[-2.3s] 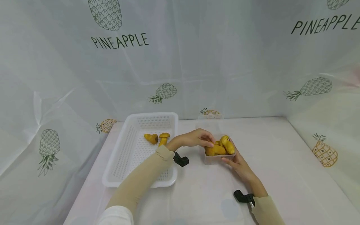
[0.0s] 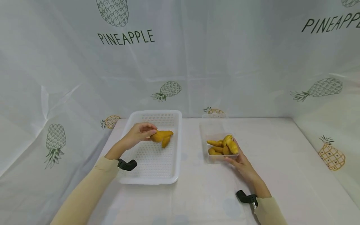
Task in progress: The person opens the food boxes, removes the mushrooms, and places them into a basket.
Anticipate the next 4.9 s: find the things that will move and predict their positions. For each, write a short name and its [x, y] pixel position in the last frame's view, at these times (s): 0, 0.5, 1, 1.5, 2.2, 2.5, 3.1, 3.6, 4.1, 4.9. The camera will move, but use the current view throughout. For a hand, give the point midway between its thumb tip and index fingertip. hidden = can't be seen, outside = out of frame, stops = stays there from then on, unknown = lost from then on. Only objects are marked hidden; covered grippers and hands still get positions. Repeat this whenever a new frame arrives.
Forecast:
plump yellow mushroom with brown cap: [160, 136] [160, 163] stops
left hand: [156, 132] [151, 134] [161, 130] [177, 126] [207, 129] [220, 135] [232, 139] [235, 142] stops

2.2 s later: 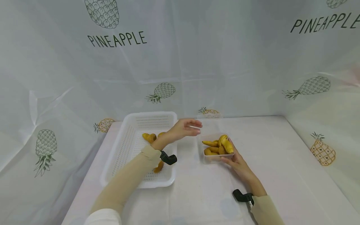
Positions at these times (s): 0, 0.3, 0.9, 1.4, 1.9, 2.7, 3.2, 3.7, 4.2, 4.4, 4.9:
bright yellow mushroom with small cap: [227, 144] [227, 144] [227, 144] [227, 144] [228, 145] [231, 148] [231, 145] [221, 136] [207, 129] [199, 127] [177, 128]
left hand: [202, 130] [215, 135] [227, 139] [230, 141] [229, 142] [231, 143] [229, 140] [219, 132] [204, 125] [196, 124] [173, 125]

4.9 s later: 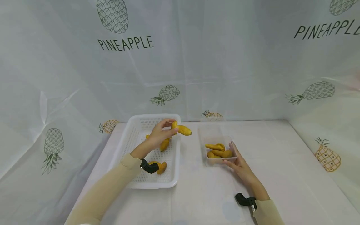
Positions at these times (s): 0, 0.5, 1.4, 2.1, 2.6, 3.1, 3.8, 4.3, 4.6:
bright yellow mushroom with small cap: [182, 129] [169, 136] [158, 144] [156, 153] stops
left hand: [177, 126] [163, 133] [152, 141] [150, 139] [159, 133] [177, 126] [208, 131] [225, 140] [229, 144]

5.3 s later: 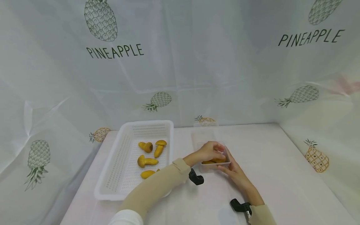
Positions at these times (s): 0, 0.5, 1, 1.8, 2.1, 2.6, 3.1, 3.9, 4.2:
dark yellow mushroom with broad brown cap: [219, 160] [219, 159] [220, 157] [220, 156] [219, 154] [217, 147] [210, 142] [192, 138] [178, 137]
left hand: [227, 155] [228, 158] [227, 159] [228, 156] [227, 153] [222, 145] [216, 138] [195, 134] [181, 134]

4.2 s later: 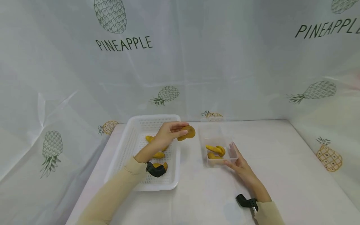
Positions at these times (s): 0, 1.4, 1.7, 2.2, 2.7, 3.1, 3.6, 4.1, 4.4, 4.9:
dark yellow mushroom with broad brown cap: [187, 133] [147, 144] [146, 145] [138, 171] stops
left hand: [189, 129] [148, 140] [146, 143] [143, 144] [151, 140] [163, 137] [185, 135] [201, 134] [212, 136] [225, 140]

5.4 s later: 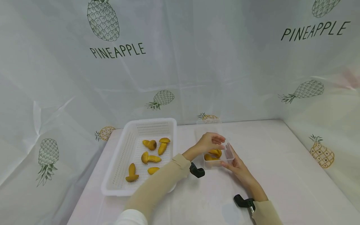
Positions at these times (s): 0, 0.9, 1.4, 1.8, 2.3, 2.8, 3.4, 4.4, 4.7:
yellow mushroom with slender tapered stem: [215, 152] [215, 152] [215, 152] [216, 152] [216, 152] [218, 154] [222, 155] [222, 151] [221, 145]
left hand: [227, 145] [227, 149] [226, 150] [225, 152] [224, 152] [224, 153] [228, 154] [229, 146] [226, 141]

